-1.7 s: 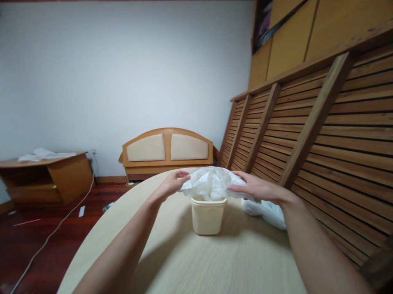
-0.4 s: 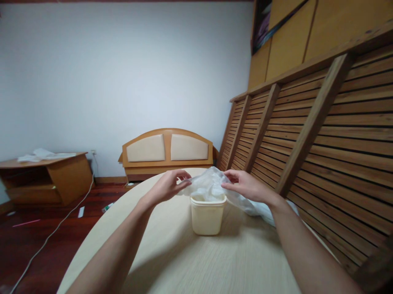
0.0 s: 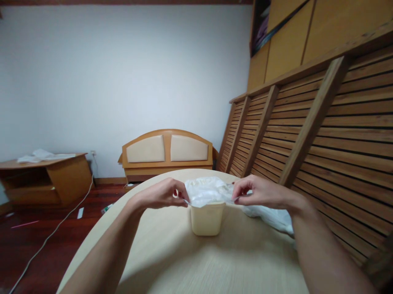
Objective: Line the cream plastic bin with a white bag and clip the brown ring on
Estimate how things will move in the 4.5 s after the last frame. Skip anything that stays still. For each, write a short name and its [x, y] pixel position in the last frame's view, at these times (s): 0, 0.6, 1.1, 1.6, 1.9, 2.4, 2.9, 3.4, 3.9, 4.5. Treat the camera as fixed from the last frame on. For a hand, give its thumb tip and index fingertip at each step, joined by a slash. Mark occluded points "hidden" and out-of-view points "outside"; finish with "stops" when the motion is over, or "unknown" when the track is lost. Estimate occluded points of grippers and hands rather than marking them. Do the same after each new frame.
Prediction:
white plastic liner bag: [208, 192] [206, 202] [207, 207] [205, 213] [205, 214] [205, 217] [205, 219] [206, 220] stops
left hand: [189, 206]/[189, 206] [189, 196]/[185, 191] [184, 206]/[184, 199] [188, 191]/[183, 189] [188, 200]/[189, 185] [185, 200]/[189, 185] [192, 185]/[192, 179] [192, 180]/[192, 181] [202, 179]/[200, 181] [194, 179]/[191, 181]
right hand: [235, 203]/[233, 205] [227, 200]/[233, 199] [231, 213]/[234, 209] [226, 196]/[231, 200] [222, 207]/[224, 197] [230, 215]/[233, 211] [213, 206]/[212, 202] [216, 188]/[216, 190] [214, 179]/[215, 182] [227, 178]/[225, 182]

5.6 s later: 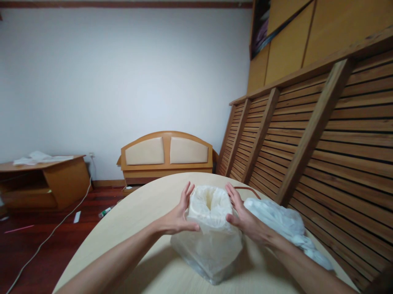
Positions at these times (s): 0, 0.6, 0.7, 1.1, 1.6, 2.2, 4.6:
cream plastic bin: [210, 229] [210, 229] [210, 228] [212, 236] [212, 250] [213, 250] [204, 216]
white plastic liner bag: [209, 233] [209, 234] [209, 233] [211, 242] [211, 254] [212, 254] [201, 223]
left hand: [199, 228]/[188, 180] [199, 223]/[186, 179] [205, 225]/[189, 181] [211, 253]/[187, 193] [206, 200]/[203, 187] [207, 208]/[206, 205] [191, 200]/[194, 200]
right hand: [224, 216]/[228, 184] [223, 236]/[230, 186] [221, 231]/[230, 184] [219, 256]/[217, 197] [216, 200]/[214, 191] [216, 205]/[216, 208] [198, 225]/[196, 229]

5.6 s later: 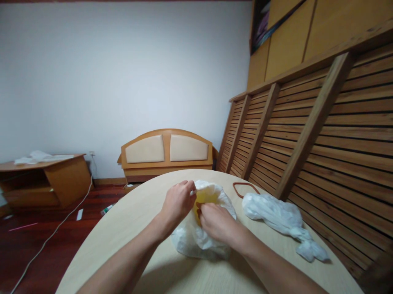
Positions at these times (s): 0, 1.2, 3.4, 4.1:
cream plastic bin: [205, 209] [197, 229] [202, 225] [202, 225]
white plastic liner bag: [200, 222] [197, 238] [198, 232] [199, 233]
left hand: [191, 193]/[194, 193] [187, 190]/[182, 192] [185, 224]/[172, 183] [199, 190]/[199, 188]

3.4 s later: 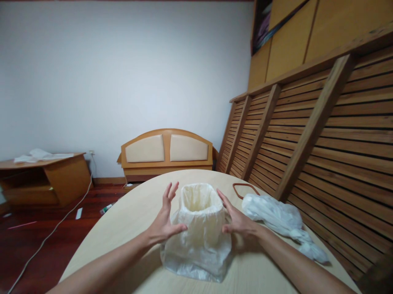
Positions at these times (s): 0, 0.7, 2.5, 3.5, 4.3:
white plastic liner bag: [198, 234] [199, 234] [203, 244] stops
brown ring: [246, 191] [246, 191] [228, 180] [204, 184] [209, 200]
left hand: [185, 225]/[172, 183] [199, 191]/[199, 188] [195, 171]/[192, 176] [191, 168]/[192, 174] [195, 184]/[194, 191]
right hand: [225, 233]/[215, 189] [203, 196]/[200, 191] [230, 184]/[227, 183] [212, 180]/[206, 180] [217, 184]/[215, 184]

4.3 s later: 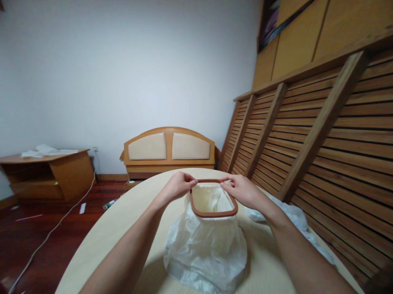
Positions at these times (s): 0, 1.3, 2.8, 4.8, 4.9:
cream plastic bin: [208, 229] [208, 229] [208, 229] [206, 214] [206, 216]
white plastic liner bag: [206, 243] [206, 243] [206, 243] [206, 222] [206, 228]
brown ring: [213, 198] [211, 201] [210, 206] [208, 192] [208, 192]
left hand: [198, 181]/[197, 188] [196, 186]/[194, 191] [205, 224]/[205, 179] [203, 235]/[188, 197] [198, 226]/[177, 196]
right hand: [221, 183]/[218, 182] [219, 189]/[216, 192] unknown

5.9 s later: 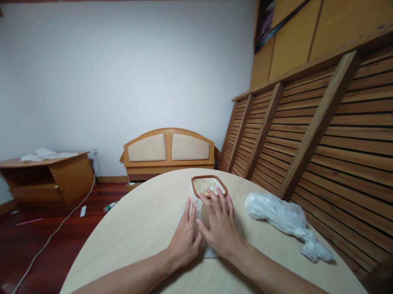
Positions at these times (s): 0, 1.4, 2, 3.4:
cream plastic bin: [208, 206] [238, 178] [239, 179] [239, 181]
white plastic liner bag: [203, 214] [231, 183] [232, 184] [235, 185]
brown ring: [209, 186] [239, 164] [241, 166] [241, 168]
left hand: [200, 229]/[195, 202] [204, 236]/[203, 221] [205, 237]/[204, 223] [210, 254]/[210, 225]
right hand: [201, 218]/[197, 194] [235, 170]/[236, 168] [239, 173]/[242, 166] [211, 250]/[211, 224]

